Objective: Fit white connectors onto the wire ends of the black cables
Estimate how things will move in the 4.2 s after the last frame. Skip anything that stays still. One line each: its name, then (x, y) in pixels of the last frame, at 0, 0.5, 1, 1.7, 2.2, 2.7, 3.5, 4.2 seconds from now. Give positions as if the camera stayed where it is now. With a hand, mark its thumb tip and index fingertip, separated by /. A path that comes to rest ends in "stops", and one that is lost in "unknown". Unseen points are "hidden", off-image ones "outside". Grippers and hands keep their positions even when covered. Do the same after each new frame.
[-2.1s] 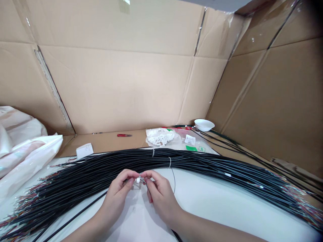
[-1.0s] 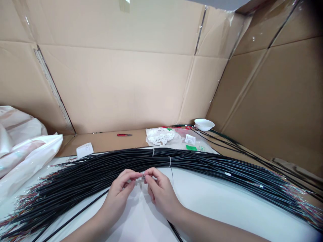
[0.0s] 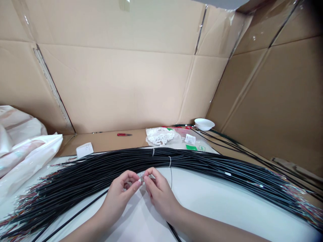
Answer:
black cable with coloured wire ends: (174, 231) (164, 221) (165, 222) (168, 227) (171, 231) (168, 231) (176, 232) (178, 234)
left hand: (141, 179)/(140, 182) (139, 180)/(141, 177) (139, 179)/(141, 175) (139, 179)/(139, 183) (140, 179)/(138, 186) (138, 178)/(136, 186) (139, 177)/(138, 180) (140, 179)/(140, 183)
right hand: (145, 175)/(146, 181) (142, 179)/(144, 186) (142, 178)/(142, 185) (143, 180)/(141, 185) (144, 184)/(141, 186) (144, 184)/(141, 186) (142, 180)/(142, 184) (147, 182)/(146, 187)

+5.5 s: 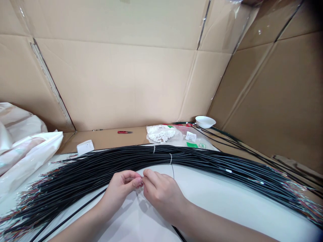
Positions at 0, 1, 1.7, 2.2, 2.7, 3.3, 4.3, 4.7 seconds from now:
black cable with coloured wire ends: (178, 233) (167, 218) (166, 217) (168, 218) (168, 218) (176, 229) (179, 229) (179, 229)
left hand: (143, 178)/(143, 182) (139, 176)/(141, 177) (140, 176)/(137, 176) (140, 177)/(138, 178) (141, 178)/(138, 179) (141, 177)/(140, 180) (143, 178)/(144, 187) (143, 180)/(146, 181)

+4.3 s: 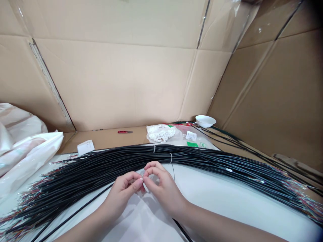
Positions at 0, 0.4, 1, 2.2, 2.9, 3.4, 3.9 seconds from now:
black cable with coloured wire ends: (180, 228) (180, 228) (177, 228) (176, 229) (180, 231) (177, 226) (172, 223)
left hand: (143, 178)/(145, 187) (144, 179)/(147, 180) (138, 176)/(142, 182) (139, 178)/(143, 186) (142, 177)/(141, 193) (142, 180)/(145, 184) (143, 182)/(147, 186)
right hand: (145, 177)/(145, 183) (147, 177)/(146, 182) (145, 179)/(144, 184) (146, 182)/(144, 187) (147, 179)/(145, 184) (147, 178)/(146, 183) (150, 182)/(150, 188)

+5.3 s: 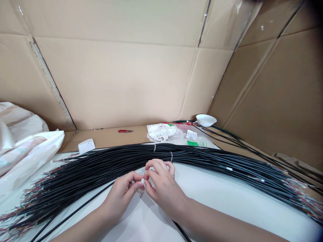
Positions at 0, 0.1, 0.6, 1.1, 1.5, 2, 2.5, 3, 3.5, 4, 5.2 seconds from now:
black cable with coloured wire ends: (180, 229) (177, 225) (167, 212) (169, 212) (168, 214) (165, 215) (167, 214) (169, 214) stops
small white connector: (142, 181) (141, 179) (139, 174) (139, 174) (139, 174) (139, 174) (139, 174) (139, 175) stops
left hand: (143, 181)/(145, 186) (142, 179)/(145, 183) (140, 173)/(143, 175) (140, 173)/(143, 175) (140, 173)/(141, 177) (138, 172)/(138, 181) (138, 173)/(141, 177) (140, 174)/(143, 177) (139, 176)/(142, 178) stops
right hand: (148, 178)/(147, 181) (148, 176)/(146, 179) (144, 174)/(145, 169) (145, 172)/(150, 165) (144, 173)/(149, 168) (143, 175)/(148, 169) (143, 177)/(145, 179) (143, 174)/(149, 182) (145, 173)/(150, 181) (145, 173)/(150, 181) (143, 174)/(145, 178)

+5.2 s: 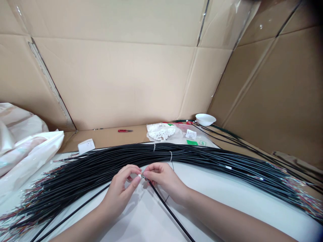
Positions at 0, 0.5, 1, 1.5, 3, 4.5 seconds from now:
black cable with coloured wire ends: (171, 212) (170, 213) (162, 215) (160, 217) (164, 216) (166, 218)
left hand: (140, 176)/(143, 178) (140, 177)/(143, 179) (137, 170)/(137, 183) (142, 175)/(141, 184) (141, 173)/(139, 183) (143, 177)/(141, 185)
right hand: (143, 173)/(145, 178) (143, 173)/(146, 182) (143, 177)/(145, 182) (143, 184)/(146, 189) (147, 181)/(147, 183) (144, 182)/(147, 187)

